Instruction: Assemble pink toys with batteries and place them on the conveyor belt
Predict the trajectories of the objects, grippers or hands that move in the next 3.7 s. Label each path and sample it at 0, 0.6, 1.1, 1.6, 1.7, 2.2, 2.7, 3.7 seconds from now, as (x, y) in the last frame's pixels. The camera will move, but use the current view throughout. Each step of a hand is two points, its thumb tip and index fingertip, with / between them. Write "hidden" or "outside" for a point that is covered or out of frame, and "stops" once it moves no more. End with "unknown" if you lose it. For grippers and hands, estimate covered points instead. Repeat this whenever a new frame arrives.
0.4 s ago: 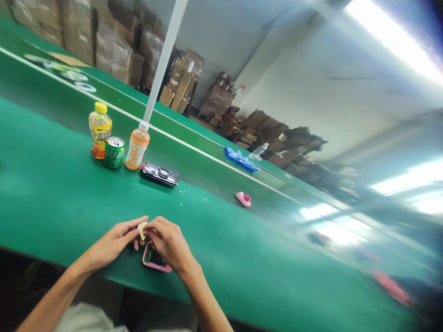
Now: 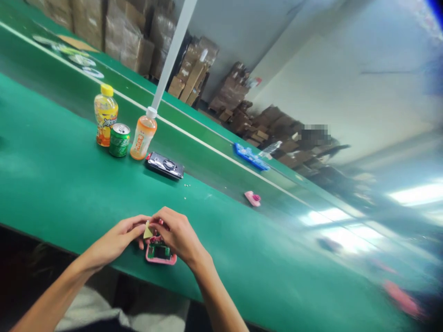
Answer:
pink toy camera: (161, 249) (157, 248) (153, 239) (151, 239) (154, 240) (148, 246) (153, 240) (154, 247)
small silver battery: (147, 231) (146, 230) (143, 220) (144, 221) (147, 225) (149, 240) (151, 239) (152, 251)
yellow adhesive backing paper: (147, 231) (146, 231) (146, 267) hidden hidden hidden hidden hidden
left hand: (152, 226)/(157, 225) (151, 222)/(158, 222) (147, 212)/(151, 220) (151, 224)/(144, 220) (152, 226)/(149, 224) (150, 241)/(153, 235) (148, 240)/(156, 224) (129, 251)/(147, 240)
right hand: (151, 224)/(148, 225) (154, 222)/(153, 226) (159, 266)/(147, 268) unknown

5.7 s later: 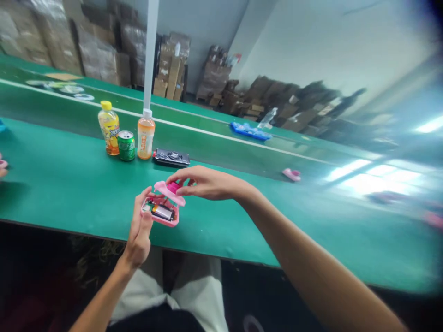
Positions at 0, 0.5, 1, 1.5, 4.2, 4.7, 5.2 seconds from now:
pink toy camera: (163, 205) (167, 191) (179, 190) (179, 195) (246, 162) stops
left hand: (146, 206)/(147, 187) (155, 184)/(159, 177) (167, 187)/(168, 181) (171, 191)/(168, 187) unknown
right hand: (176, 190)/(165, 186) (173, 183)/(162, 178) (183, 195)/(180, 191) (191, 198)/(193, 191) (190, 205)/(197, 206) unknown

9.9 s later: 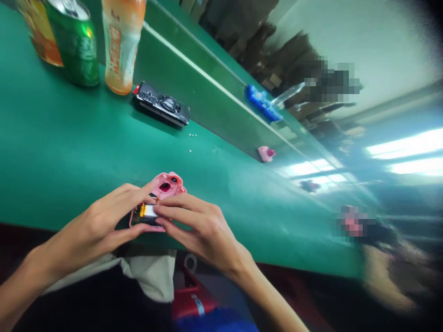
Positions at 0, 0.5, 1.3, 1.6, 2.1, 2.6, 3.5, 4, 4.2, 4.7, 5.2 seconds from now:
pink toy camera: (158, 203) (160, 209) (163, 211) (164, 215) (161, 217) (155, 219) (137, 165) (152, 139) (154, 138) (160, 154) (155, 179)
small silver battery: (149, 212) (162, 225) (156, 223) (157, 226) (156, 229) (150, 231) (137, 187) hidden hidden hidden hidden
left hand: (146, 222)/(162, 180) (145, 214)/(156, 217) (142, 231)/(154, 216) (142, 237)/(152, 230) (141, 240)/(156, 224) (141, 234)/(155, 222) (102, 154)/(130, 131) (116, 122)/(137, 117) (123, 122)/(138, 120) (139, 135)/(144, 130) (144, 155)/(139, 150)
right hand: (159, 221)/(150, 215) (173, 232)/(165, 229) (165, 228)/(155, 221) (149, 241)/(149, 229) (157, 247)/(157, 232) (150, 191)/(179, 191) (140, 158)/(106, 135) (150, 156)/(150, 149) (158, 156)/(153, 146) (169, 170)/(179, 167) (155, 197)/(159, 188)

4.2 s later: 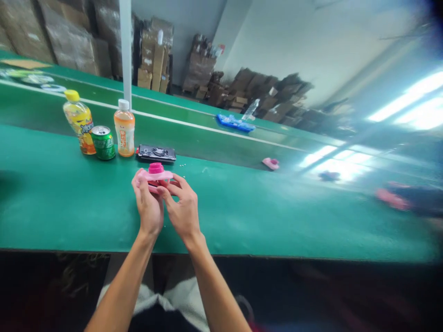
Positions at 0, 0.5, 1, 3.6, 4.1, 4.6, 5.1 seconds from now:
pink toy camera: (155, 177) (163, 184) (164, 194) (232, 150) stops
pink toy camera: hidden hidden hidden outside outside outside (89, 206)
left hand: (139, 174)/(145, 171) (147, 178)/(149, 174) (152, 186)/(149, 186) (182, 171)/(175, 180) (182, 174)/(181, 183) (61, 195)/(28, 183) (112, 217)/(90, 205)
right hand: (159, 185)/(155, 181) (167, 191)/(173, 189) (163, 207)/(165, 205) unknown

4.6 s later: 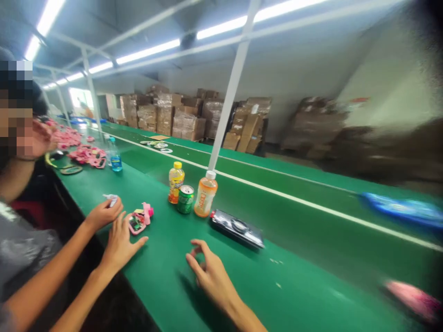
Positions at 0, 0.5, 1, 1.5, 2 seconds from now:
pink toy camera: (140, 219) (169, 266) outside outside outside
left hand: (145, 231)/(135, 214) (168, 282)/(158, 254) (202, 300)/(192, 303) (199, 298)/(197, 295) (198, 301)/(199, 307)
right hand: (187, 251)/(188, 241) (173, 256)/(174, 244) (222, 322)/(218, 297) (222, 329)/(221, 300) (213, 302)/(215, 330)

